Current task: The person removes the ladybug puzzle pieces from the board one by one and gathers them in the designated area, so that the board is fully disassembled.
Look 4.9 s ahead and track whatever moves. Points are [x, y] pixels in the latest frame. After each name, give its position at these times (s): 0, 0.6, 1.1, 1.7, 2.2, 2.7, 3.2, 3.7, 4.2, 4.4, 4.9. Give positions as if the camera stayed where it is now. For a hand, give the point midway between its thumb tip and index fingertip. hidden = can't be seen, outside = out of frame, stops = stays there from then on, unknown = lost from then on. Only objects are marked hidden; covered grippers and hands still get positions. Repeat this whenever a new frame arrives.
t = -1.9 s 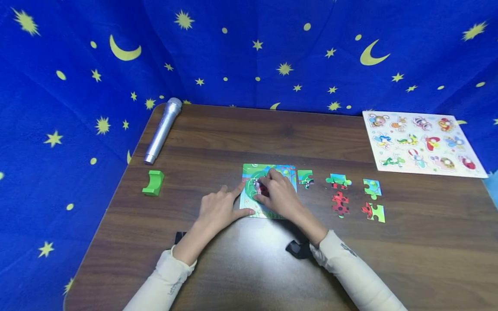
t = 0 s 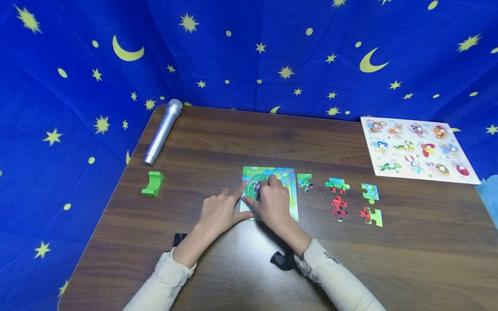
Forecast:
ladybug head puzzle piece: [253, 188] [253, 189] [293, 192] [315, 199] [312, 202] hidden hidden hidden hidden hidden [316, 201]
light green and white corner puzzle piece: [293, 209] [293, 209] [293, 209] [293, 209] [293, 209] [293, 209] [290, 212] [290, 211] [289, 211] [297, 214] [350, 229]
left hand: [248, 199] [249, 199] [249, 199] [249, 199] [249, 199] [263, 212] stops
right hand: [251, 197] [252, 197] [286, 199] [312, 205] [302, 203] [281, 212] [281, 209] [280, 210] [283, 213] [292, 214] [344, 229]

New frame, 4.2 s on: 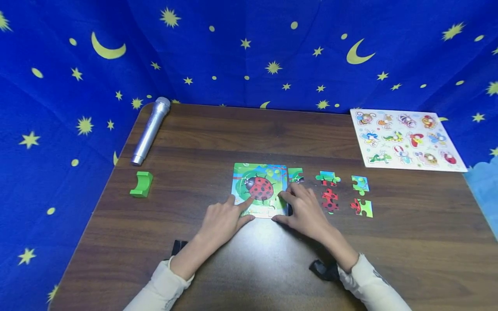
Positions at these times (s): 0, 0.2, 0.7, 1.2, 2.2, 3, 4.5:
light green and white corner puzzle piece: [278, 206] [285, 209] [339, 222] [363, 229] stops
green and white edge puzzle piece: [261, 209] [261, 209] [261, 209] [261, 209] [261, 209] [260, 208] [293, 208]
left hand: [253, 207] [253, 207] [254, 207] [253, 206] [241, 206] stops
right hand: [274, 208] [283, 209] [335, 222] [359, 231] [278, 214] [261, 209] [295, 207]

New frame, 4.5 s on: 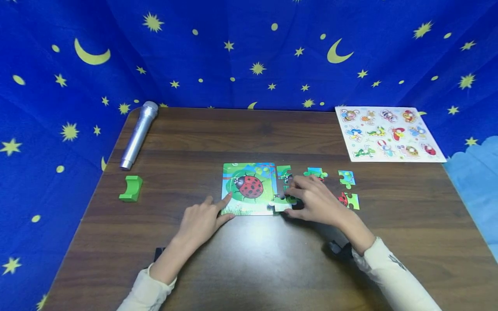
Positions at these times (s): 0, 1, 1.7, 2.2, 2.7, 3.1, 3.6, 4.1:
green and white edge puzzle piece: [281, 204] [317, 219] stops
right hand: [283, 203] [317, 218] [260, 209] [238, 204] [231, 202] [230, 201] [231, 200] [234, 200]

